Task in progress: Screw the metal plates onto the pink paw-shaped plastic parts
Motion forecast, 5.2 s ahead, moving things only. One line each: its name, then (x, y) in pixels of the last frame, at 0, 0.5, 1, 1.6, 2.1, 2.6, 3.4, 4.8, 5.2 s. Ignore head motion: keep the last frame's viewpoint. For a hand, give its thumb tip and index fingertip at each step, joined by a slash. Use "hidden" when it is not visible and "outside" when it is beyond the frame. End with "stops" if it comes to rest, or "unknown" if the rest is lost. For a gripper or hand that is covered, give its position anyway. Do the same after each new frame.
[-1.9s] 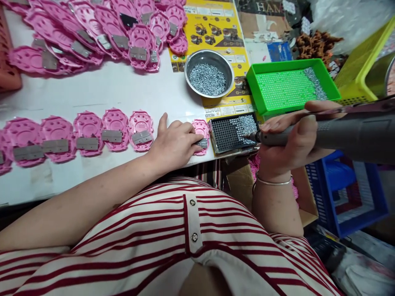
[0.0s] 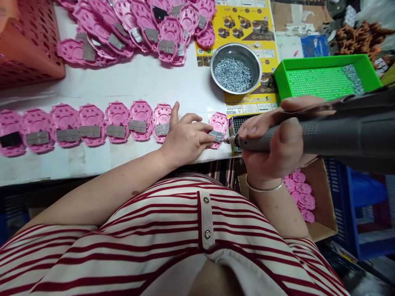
gray electric screwdriver: (324, 134) (312, 124) (311, 122) (308, 117) (325, 130) (320, 144) hidden (316, 125) (386, 145)
left hand: (216, 142)/(216, 141) (217, 143)/(217, 143) (216, 143)/(217, 144) (217, 142)/(217, 144) (216, 141)/(216, 143) (215, 140)/(219, 141) (221, 144)/(220, 145) (217, 149)/(218, 138) (217, 152)/(216, 139)
right hand: (281, 127)/(283, 102) (262, 122)/(271, 99) (265, 121)/(270, 93) (258, 117)/(260, 97) (281, 125)/(289, 93) (244, 125)/(274, 70) unknown

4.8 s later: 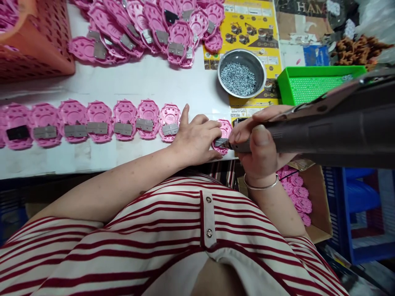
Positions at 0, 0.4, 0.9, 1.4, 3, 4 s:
gray electric screwdriver: (318, 132) (380, 152) (386, 144) (357, 156) (312, 119) (346, 149)
left hand: (220, 150)/(221, 139) (219, 154)/(219, 140) (222, 156)/(216, 143) (228, 155)/(232, 138) (221, 152)/(220, 137) (209, 136)/(213, 139)
right hand: (251, 134)/(260, 111) (365, 126)/(367, 115) (337, 121)/(351, 112) (390, 140)/(375, 125) (277, 124)/(285, 92) unknown

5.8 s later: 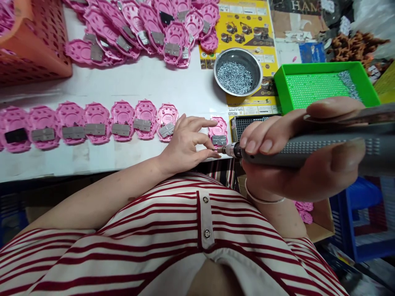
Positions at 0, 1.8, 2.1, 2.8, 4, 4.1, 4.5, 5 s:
gray electric screwdriver: hidden hidden (313, 114) (322, 154) (325, 163) (333, 164) (342, 163) (339, 163)
pink paw-shaped part with metal plate: (218, 133) (218, 134) (220, 134) (192, 64) stops
pink paw-shaped part with metal plate: (167, 123) (167, 123) (167, 123) (167, 121) (211, 127) (218, 131) (221, 131) (222, 130)
pink paw-shaped part with metal plate: (145, 120) (145, 120) (145, 120) (146, 120) (191, 119) (198, 120) (201, 118) (203, 117)
left hand: (217, 150)/(213, 150) (216, 143)/(219, 135) (219, 148)/(219, 136) (173, 124)/(172, 108) (210, 145)/(216, 130) (216, 147)/(222, 133) (216, 146)/(221, 131) (217, 142)/(219, 131)

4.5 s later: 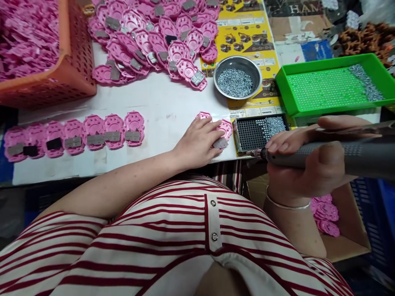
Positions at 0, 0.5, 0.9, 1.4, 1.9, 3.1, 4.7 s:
gray electric screwdriver: (336, 155) (333, 154) (337, 153) (338, 150) (345, 153) (377, 133) (358, 145)
left hand: (219, 148)/(224, 134) (220, 145)/(222, 134) (221, 135)/(220, 136) (219, 140)/(228, 144) (214, 133)/(219, 142) (215, 140)/(211, 145) (223, 140)/(223, 143)
right hand: (325, 145)/(330, 122) (327, 145)/(332, 120) (335, 144)/(338, 120) (335, 140)/(335, 117) (339, 142)/(338, 119) (335, 116)/(343, 104) (394, 120)/(368, 110)

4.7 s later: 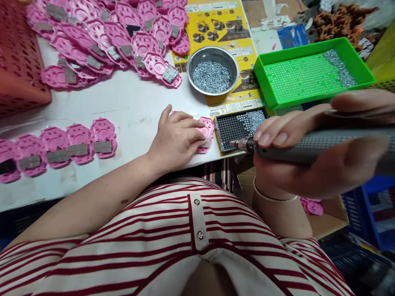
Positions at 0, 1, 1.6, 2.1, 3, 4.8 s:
gray electric screwdriver: (327, 146) (303, 122) (291, 116) (287, 108) (280, 92) (285, 97)
left hand: (205, 138)/(206, 141) (197, 137)/(203, 148) (197, 134)/(207, 144) (197, 133)/(201, 146) (197, 136)/(197, 143) (202, 140)/(201, 145)

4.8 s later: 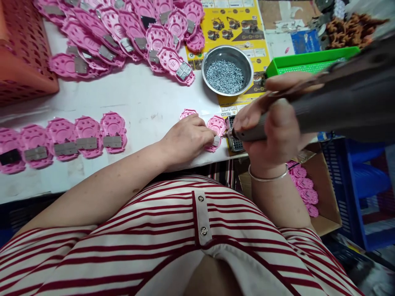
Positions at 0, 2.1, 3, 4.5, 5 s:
gray electric screwdriver: (318, 109) (307, 123) (375, 126) (298, 122) (319, 124)
left hand: (210, 141)/(208, 145) (207, 136)/(212, 139) (211, 142)/(213, 137) (214, 144)/(215, 135) (213, 143)/(216, 136)
right hand: (269, 107)/(262, 84) (246, 136)/(246, 101) (345, 111)/(346, 94) (252, 128)/(255, 95) unknown

